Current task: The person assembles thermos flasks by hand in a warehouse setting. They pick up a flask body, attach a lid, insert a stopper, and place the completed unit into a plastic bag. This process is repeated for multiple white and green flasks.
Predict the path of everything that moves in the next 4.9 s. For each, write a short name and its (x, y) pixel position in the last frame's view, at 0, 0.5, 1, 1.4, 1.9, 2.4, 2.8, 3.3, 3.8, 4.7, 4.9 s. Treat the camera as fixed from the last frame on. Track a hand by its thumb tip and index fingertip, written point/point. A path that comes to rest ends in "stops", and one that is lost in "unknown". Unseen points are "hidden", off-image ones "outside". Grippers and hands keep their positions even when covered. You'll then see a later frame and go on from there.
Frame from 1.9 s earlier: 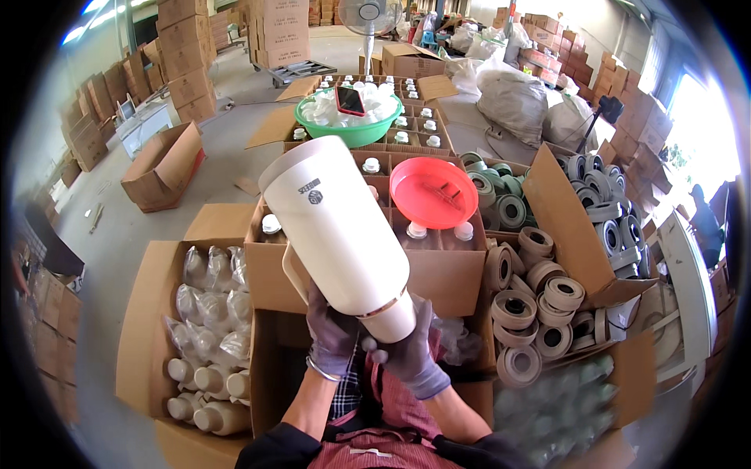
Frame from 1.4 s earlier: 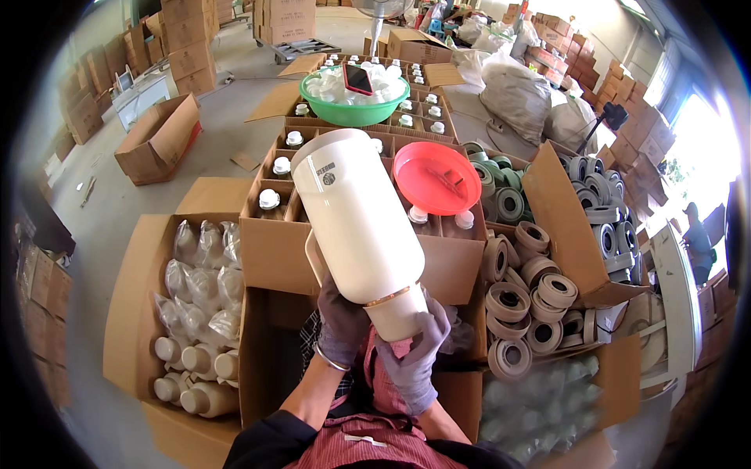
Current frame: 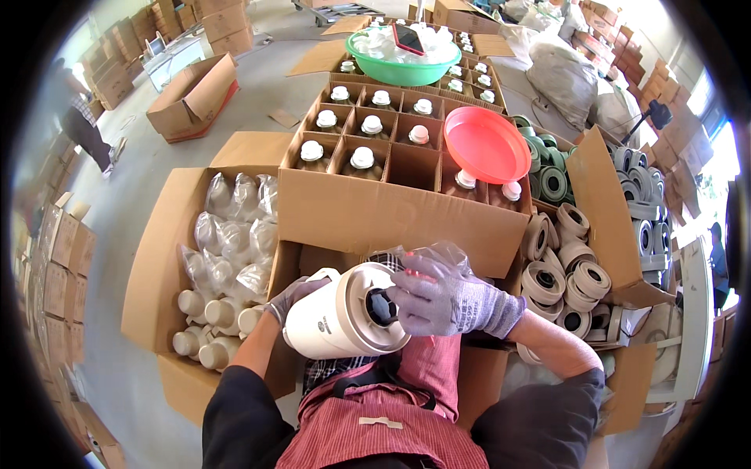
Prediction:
white thermos flask: (344, 313) (342, 332) (357, 300) (350, 304) (358, 300) (354, 266) (397, 332) (400, 338) stops
small red hand tool: (408, 272) (377, 309) (428, 237) (462, 283) (427, 298) (518, 225) (491, 161) (494, 167) stops
clear plastic bag: (253, 278) (253, 278) (253, 278) (253, 278) (253, 278) (253, 278) (253, 278) (253, 278) (283, 218) (407, 178) (404, 214)
left hand: (330, 280)/(338, 286) (344, 298)/(349, 300) (312, 277)/(319, 276) (312, 266)/(319, 270) (315, 263)/(320, 267) (314, 217)/(316, 216) (403, 341)/(417, 313) (250, 294)/(239, 294) (270, 204)/(275, 188) (390, 234)/(396, 238) (346, 224)/(362, 219)
right hand: (415, 318)/(410, 312) (411, 339)/(399, 337) (413, 266)/(414, 273) (436, 287)/(429, 271) (422, 306)/(419, 295) (494, 229)/(496, 228) (499, 160)/(504, 148) (463, 273)/(458, 258) (335, 227)/(343, 205) (429, 219)/(435, 205) (452, 236)/(449, 237)

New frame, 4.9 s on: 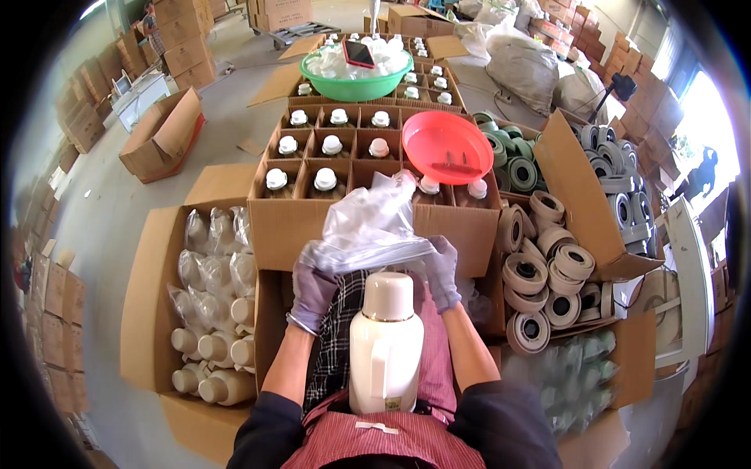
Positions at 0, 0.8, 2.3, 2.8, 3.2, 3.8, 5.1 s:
white thermos flask: (386, 348) (379, 352) (399, 337) (517, 388) hidden hidden hidden
clear plastic bag: (371, 229) (380, 339) (400, 332) (520, 390) hidden hidden hidden
green thermos flask body: hidden hidden (525, 377) (591, 395) (542, 313) (374, 277) (388, 342)
clear plastic bag: hidden hidden (531, 379) (601, 400) (578, 327) (474, 277) (480, 286)
green thermos cup lid: hidden hidden (536, 384) (619, 417) (618, 335) (429, 343) (448, 151)
left hand: (315, 247)/(331, 240) (353, 419)/(347, 390) (342, 347)/(357, 337) (499, 371)/(507, 359) (476, 289)/(488, 275) (313, 227)/(337, 230) (304, 232)/(319, 225)
right hand: (423, 243)/(421, 244) (420, 421)/(415, 414) (540, 397)/(541, 385) (592, 428)/(594, 420) (569, 368)/(564, 357) (480, 281)/(487, 267) (322, 187)/(315, 165)

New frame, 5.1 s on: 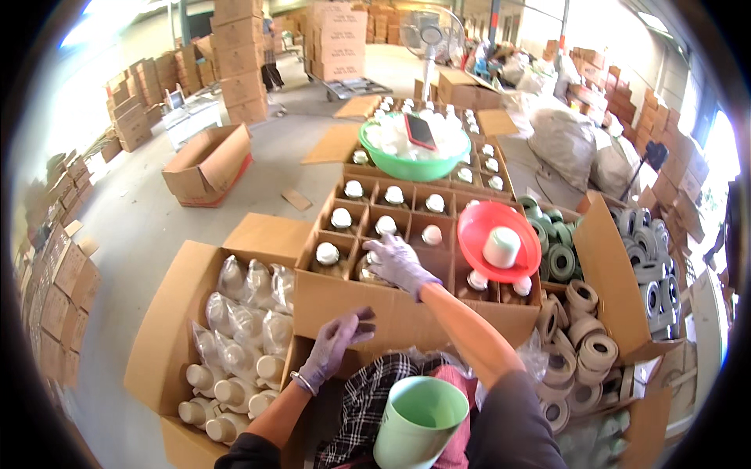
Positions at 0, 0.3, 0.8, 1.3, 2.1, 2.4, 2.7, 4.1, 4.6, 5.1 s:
green thermos flask body: (419, 427) (419, 427) (419, 427) (354, 437) (355, 410) (366, 405) (379, 388) (414, 431) hidden hidden
silver glass flask liner with white stopper: (375, 266) (392, 267) (418, 347) (411, 365) (399, 395) (417, 399) hidden (424, 411) hidden hidden
beige round thermos base: hidden hidden hidden hidden (568, 373) (568, 373) (568, 373) (554, 351) hidden hidden
left hand: (353, 316)/(366, 308) (335, 263)/(374, 264) (423, 319)/(425, 277) (313, 432)/(307, 407) (370, 426)/(357, 385) (362, 406)/(348, 374) (357, 357)/(355, 338) (417, 421)/(427, 399) (394, 431)/(404, 410) (433, 413)/(444, 390)
right hand: (371, 266)/(366, 243) (420, 274)/(422, 240) (468, 389)/(472, 360) outside/(419, 437) (371, 434)/(404, 362) (400, 437)/(424, 368) (407, 453)/(428, 418) (541, 359)/(549, 353) (520, 242)/(522, 232) (558, 235)/(572, 216)

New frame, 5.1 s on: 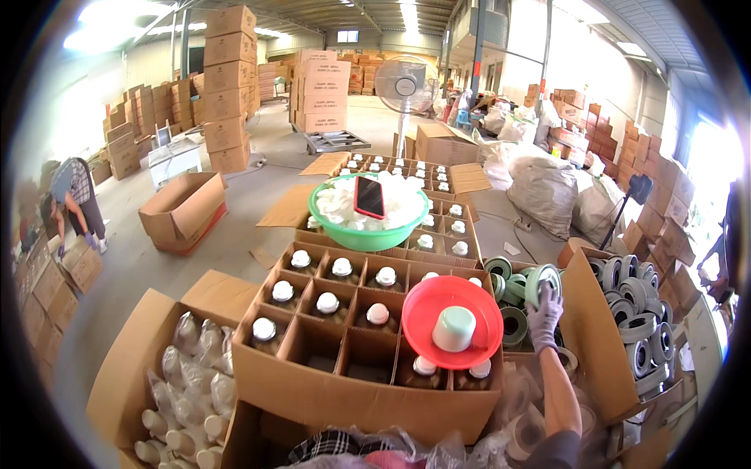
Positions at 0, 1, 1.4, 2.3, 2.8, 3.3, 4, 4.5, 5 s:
green round thermos base: (543, 286) (391, 430) (373, 461) outside outside outside outside outside outside
left hand: outside outside/(389, 436) outside/(374, 460) (370, 449)/(390, 449) outside outside/(355, 461) outside outside outside
right hand: (529, 304)/(544, 281) (394, 436)/(394, 411) (392, 447)/(386, 435) outside outside outside outside outside unknown

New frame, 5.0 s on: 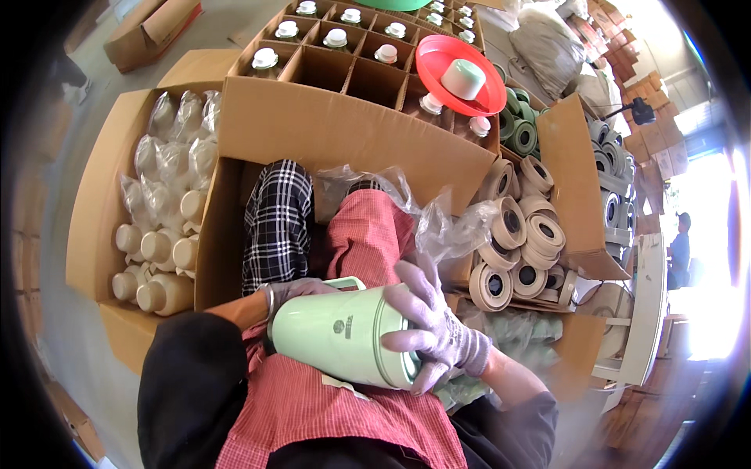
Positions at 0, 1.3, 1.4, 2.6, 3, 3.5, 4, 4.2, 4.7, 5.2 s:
green thermos flask body: (340, 334) (339, 333) (337, 332) (389, 276) (364, 316) (346, 312) (356, 259) (345, 267) (352, 269) (356, 279)
green round thermos base: (401, 337) (414, 328) (415, 332) (468, 278) (432, 298) (427, 301) (379, 199) (358, 211) (371, 217) (370, 230)
left hand: (332, 300)/(348, 302) (355, 291)/(367, 298) (358, 292)/(369, 300) (337, 228)/(346, 236) (352, 287)/(361, 299) (334, 276)/(343, 283) (323, 169)/(342, 160) (340, 162)/(363, 190) (348, 217)/(350, 204) (357, 243)/(353, 216)
right hand: (422, 389)/(381, 319) (363, 397)/(340, 367) (357, 413)/(331, 389) (478, 259)/(466, 214) (421, 320)/(392, 234) (420, 374)/(395, 314) (424, 207)/(401, 203) (398, 205)/(376, 215) (398, 195)/(380, 210) (398, 202)/(380, 223)

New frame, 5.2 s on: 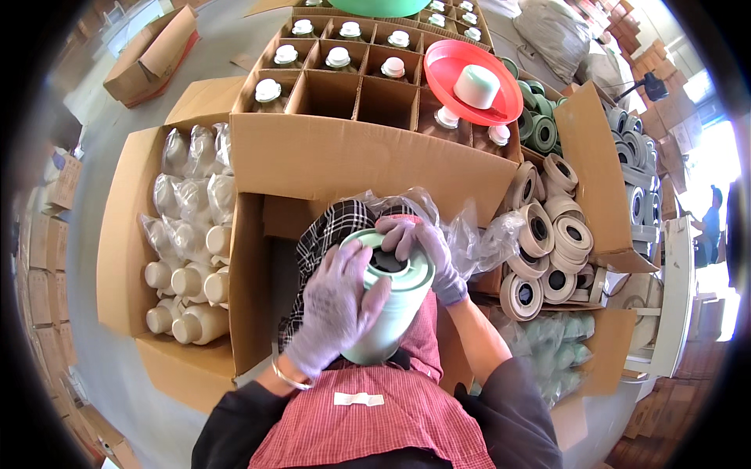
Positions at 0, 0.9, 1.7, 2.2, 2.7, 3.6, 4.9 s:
green thermos flask body: (381, 311) (376, 302) (381, 349) (388, 352) (404, 320) (403, 301) (350, 216)
green round thermos base: (390, 261) (390, 251) (444, 349) (449, 349) (470, 329) (467, 314) (419, 194)
left hand: (377, 281)/(370, 253) (350, 231)/(354, 207) (366, 297)/(368, 299) (357, 357)/(368, 330) (392, 319)/(396, 310) (393, 302)/(399, 292) (279, 206)/(283, 196)
right hand: (415, 226)/(400, 250) (418, 223)/(402, 197) (436, 414)/(401, 384) (457, 312)/(433, 309) (490, 288)/(459, 282) (481, 270)/(451, 269) (414, 185)/(404, 139)

